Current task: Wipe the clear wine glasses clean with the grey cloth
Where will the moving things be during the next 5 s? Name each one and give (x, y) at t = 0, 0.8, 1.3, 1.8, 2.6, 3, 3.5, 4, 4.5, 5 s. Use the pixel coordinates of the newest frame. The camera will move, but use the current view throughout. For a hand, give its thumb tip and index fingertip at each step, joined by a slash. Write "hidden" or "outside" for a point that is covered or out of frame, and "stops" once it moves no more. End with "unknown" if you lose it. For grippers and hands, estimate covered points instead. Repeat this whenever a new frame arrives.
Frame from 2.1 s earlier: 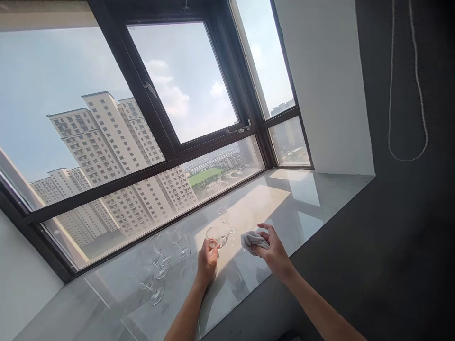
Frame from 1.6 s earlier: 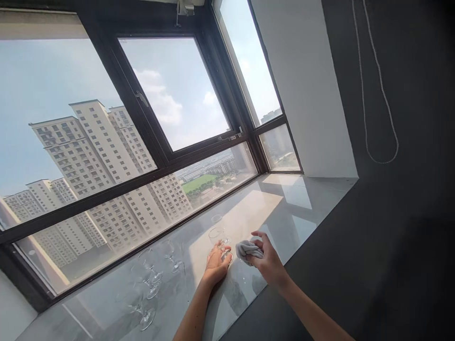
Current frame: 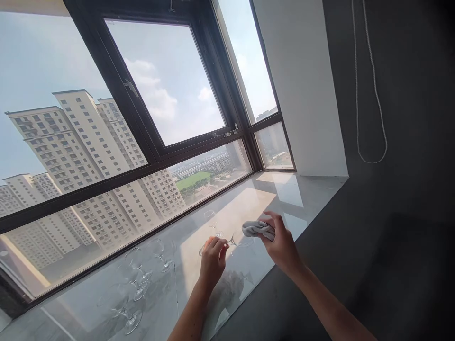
grey cloth: (257, 229) (268, 223) (263, 225) (261, 226) (256, 231) (252, 234) (248, 238) (244, 244) (244, 244) (251, 241)
clear wine glass: (220, 242) (229, 234) (223, 237) (215, 230) stops
clear wine glass: (126, 314) (126, 314) (126, 314) (126, 314) (126, 314) (126, 314) (134, 305) (226, 242) (216, 247) (220, 250)
left hand: (226, 244)/(230, 245) (231, 244)/(232, 246) (230, 246)/(230, 247) (223, 239)/(223, 237) (206, 259)/(207, 252) (119, 319)/(93, 318) (139, 307)/(136, 302) (224, 253)/(227, 247) (218, 253)/(224, 244) (223, 254)/(229, 250)
right hand: (259, 232)/(262, 213) (264, 221)/(276, 212) (259, 225)/(270, 213) (258, 228)/(269, 215) (254, 232)/(265, 217) (248, 235)/(258, 220) (246, 239)/(253, 223) (248, 250)/(247, 228) (249, 251)/(244, 227) (256, 247)/(250, 223)

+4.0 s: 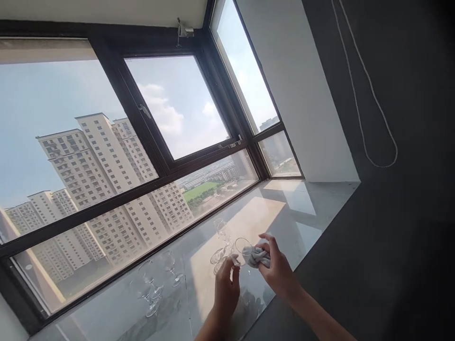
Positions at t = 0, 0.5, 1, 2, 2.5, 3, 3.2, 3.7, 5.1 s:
grey cloth: (255, 256) (256, 255) (262, 251) (267, 241) (265, 244) (264, 246) (264, 247) (260, 253) (231, 292)
clear wine glass: (237, 253) (227, 259) (232, 261) (236, 262) (241, 260) (238, 258) (237, 257) (232, 256) (232, 256)
clear wine glass: (148, 299) (148, 299) (148, 299) (148, 299) (148, 299) (148, 299) (148, 299) (148, 299) (210, 292)
left hand: (235, 265)/(239, 259) (230, 265)/(235, 256) (235, 266)/(241, 263) (239, 267)/(239, 268) (245, 279)/(247, 263) (244, 274)/(244, 259) (236, 272)/(238, 257) (151, 294)/(131, 294) (215, 295)/(221, 287)
right hand: (260, 261)/(258, 238) (261, 262)/(255, 237) (268, 258)/(260, 233) (271, 248)/(269, 226) (270, 251)/(268, 228) (268, 253)/(265, 229) (267, 253)/(266, 230) (262, 258)/(261, 236) (244, 301)/(230, 280)

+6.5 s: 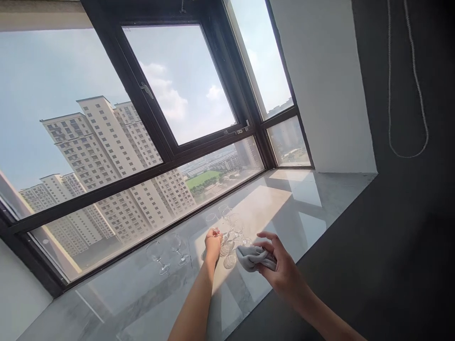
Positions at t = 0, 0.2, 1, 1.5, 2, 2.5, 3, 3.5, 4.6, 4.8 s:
grey cloth: (255, 257) (257, 258) (250, 266) (252, 262) (261, 248) (262, 254) (268, 242) (264, 247) stops
clear wine glass: (179, 252) (179, 252) (177, 247) (229, 247) (227, 257) (234, 252) (220, 244) (220, 246) (224, 240) (225, 240)
left hand: (225, 232)/(220, 231) (217, 237)/(210, 230) (183, 253)/(176, 250) (223, 252)/(222, 244) (227, 258)/(234, 252) (232, 254)/(236, 248) (225, 248)/(226, 252) (227, 250)/(225, 254) (228, 258)/(229, 246) (196, 261)/(194, 251)
right hand: (256, 263)/(258, 239) (258, 262)/(259, 239) (258, 274)/(252, 245) (262, 271)/(252, 242) (268, 255)/(262, 231) (266, 263)/(258, 236) (269, 245)/(271, 224) (267, 252)/(266, 223) (267, 252)/(266, 227) (267, 252)/(266, 229)

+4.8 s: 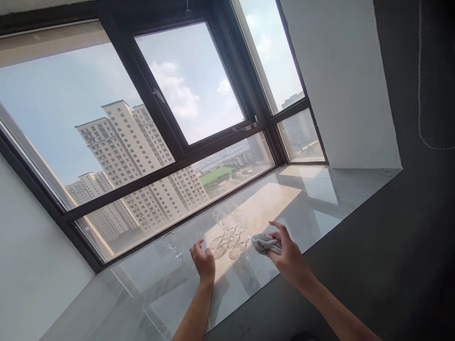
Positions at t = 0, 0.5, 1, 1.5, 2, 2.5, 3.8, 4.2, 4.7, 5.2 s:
grey cloth: (265, 243) (263, 243) (259, 248) (252, 262) (251, 252) (256, 252) (260, 245) (264, 245) stops
clear wine glass: (174, 249) (191, 251) (211, 254) (227, 254) (223, 263) (222, 251) (231, 245) (230, 244) (230, 243) (192, 250)
right hand: (267, 246)/(268, 225) (269, 248)/(266, 225) (266, 255)/(260, 228) (261, 271)/(247, 244) (262, 259)/(251, 235) (268, 260)/(254, 234) (270, 252)/(264, 222) (273, 251)/(266, 225) (276, 250)/(268, 229) (277, 251)/(267, 232)

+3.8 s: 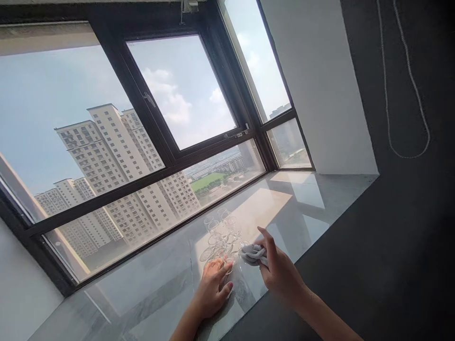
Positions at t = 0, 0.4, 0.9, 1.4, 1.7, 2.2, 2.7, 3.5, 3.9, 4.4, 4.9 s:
grey cloth: (254, 254) (257, 254) (260, 253) (260, 254) (260, 254) (261, 254) (260, 255) (262, 258) (262, 256) (262, 257) (260, 253)
clear wine glass: (220, 242) (220, 242) (220, 242) (220, 242) (220, 242) (220, 242) (218, 242) (178, 270) (160, 272) (159, 272) (158, 275)
clear wine glass: (223, 256) (223, 255) (222, 253) (181, 264) (159, 265) stops
left hand: (231, 283)/(233, 264) (230, 281)/(235, 266) (230, 283)/(233, 263) (186, 294)/(189, 280) (167, 282)/(166, 275) (217, 269)/(218, 254) (230, 265)/(227, 248) (194, 294)/(194, 280) (174, 293)/(167, 286) (175, 293)/(171, 288) (243, 273)/(243, 253)
right hand: (264, 262)/(257, 230) (267, 260)/(260, 232) (270, 259)/(262, 237) (271, 260)/(261, 240) stops

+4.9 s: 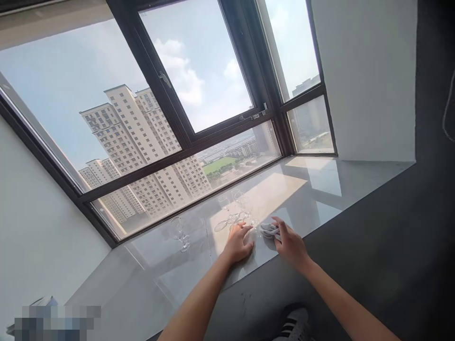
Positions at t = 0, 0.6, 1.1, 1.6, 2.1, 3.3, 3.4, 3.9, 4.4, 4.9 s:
clear wine glass: (244, 207) (244, 207) (244, 207) (244, 207) (244, 207) (244, 207) (244, 207) (240, 212) (205, 231) (198, 231)
clear wine glass: (249, 223) (224, 233) (177, 251) stops
clear wine glass: (227, 207) (227, 207) (227, 207) (227, 207) (226, 209) (197, 225) stops
left hand: (253, 243)/(253, 228) (236, 260)/(239, 245) (185, 270)/(187, 258) (193, 268)/(197, 265) (237, 227)/(235, 219) (227, 235)/(226, 226) (239, 235)/(238, 224) (251, 228)/(249, 219) (219, 245)/(216, 238) (211, 244)/(207, 239)
right hand: (280, 236)/(272, 219) (279, 236)/(272, 221) (278, 236)/(271, 221) (278, 236)/(271, 221) (279, 235)/(272, 220) (279, 235)/(271, 221) (279, 236)/(271, 220) (281, 237)/(271, 220) (271, 235)/(268, 229) (274, 238)/(265, 226)

